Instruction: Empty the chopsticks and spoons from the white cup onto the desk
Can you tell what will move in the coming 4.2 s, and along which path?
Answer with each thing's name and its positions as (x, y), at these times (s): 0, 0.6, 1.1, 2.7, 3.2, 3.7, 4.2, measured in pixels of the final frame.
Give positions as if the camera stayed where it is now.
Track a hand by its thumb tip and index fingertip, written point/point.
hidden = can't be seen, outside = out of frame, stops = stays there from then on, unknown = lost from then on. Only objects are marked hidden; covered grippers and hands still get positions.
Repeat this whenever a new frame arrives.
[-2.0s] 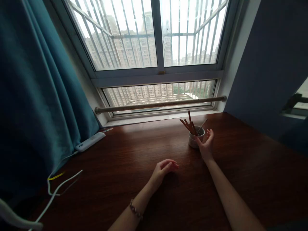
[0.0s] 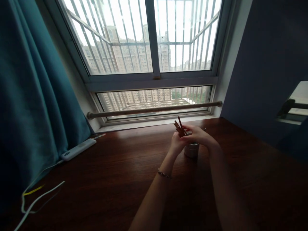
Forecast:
white cup: (192, 149) (192, 149) (192, 149) hidden hidden (89, 175) (87, 178)
bunch of wooden chopsticks: (182, 130) (185, 131) (187, 131) hidden hidden (68, 162) (71, 161)
left hand: (193, 138)/(190, 132) (190, 136)/(190, 131) (192, 137)/(188, 128) (98, 167)/(103, 153) (90, 173)/(98, 158) (82, 170)/(90, 153) (69, 144)/(71, 150)
right hand: (181, 139)/(178, 129) (182, 132)/(182, 131) (183, 131)/(183, 129) unknown

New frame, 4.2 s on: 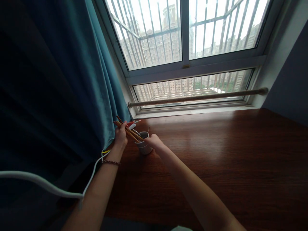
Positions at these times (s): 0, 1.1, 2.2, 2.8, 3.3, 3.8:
white cup: (144, 144) (138, 147) stops
bunch of wooden chopsticks: (130, 133) (164, 136) (148, 147) (146, 154) stops
metal spoon: hidden (135, 137) (135, 137) hidden hidden (125, 128)
left hand: (127, 122)/(128, 126) (139, 122)/(133, 123) (128, 139)/(127, 140) (133, 132)/(132, 134) (132, 131)/(130, 133) (126, 126)/(125, 128)
right hand: (143, 141)/(143, 140) (161, 136)/(161, 135) (143, 156)/(144, 151) (131, 143)/(134, 134) (130, 139)/(133, 132) (126, 140)/(127, 127)

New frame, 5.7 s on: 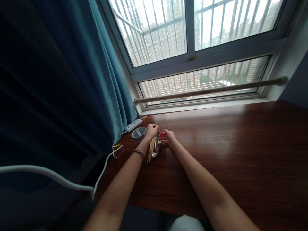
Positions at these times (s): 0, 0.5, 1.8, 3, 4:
bunch of wooden chopsticks: (151, 147) (151, 147) (151, 147) (151, 147) (155, 138)
metal spoon: (154, 150) (154, 150) (154, 150) (154, 150) (155, 140)
metal spoon: (158, 139) (160, 142) (159, 146) (158, 138) (156, 138)
white ceramic soup spoon: hidden hidden hidden (167, 140) (159, 145)
left hand: (160, 125)/(160, 129) (145, 123)/(145, 123) (137, 128)/(136, 128) (167, 151)/(167, 141) (156, 151)/(160, 142)
right hand: (163, 131)/(160, 135) (159, 139)/(159, 137) (161, 142)/(159, 142) (168, 136)/(167, 135) (160, 141)/(161, 141)

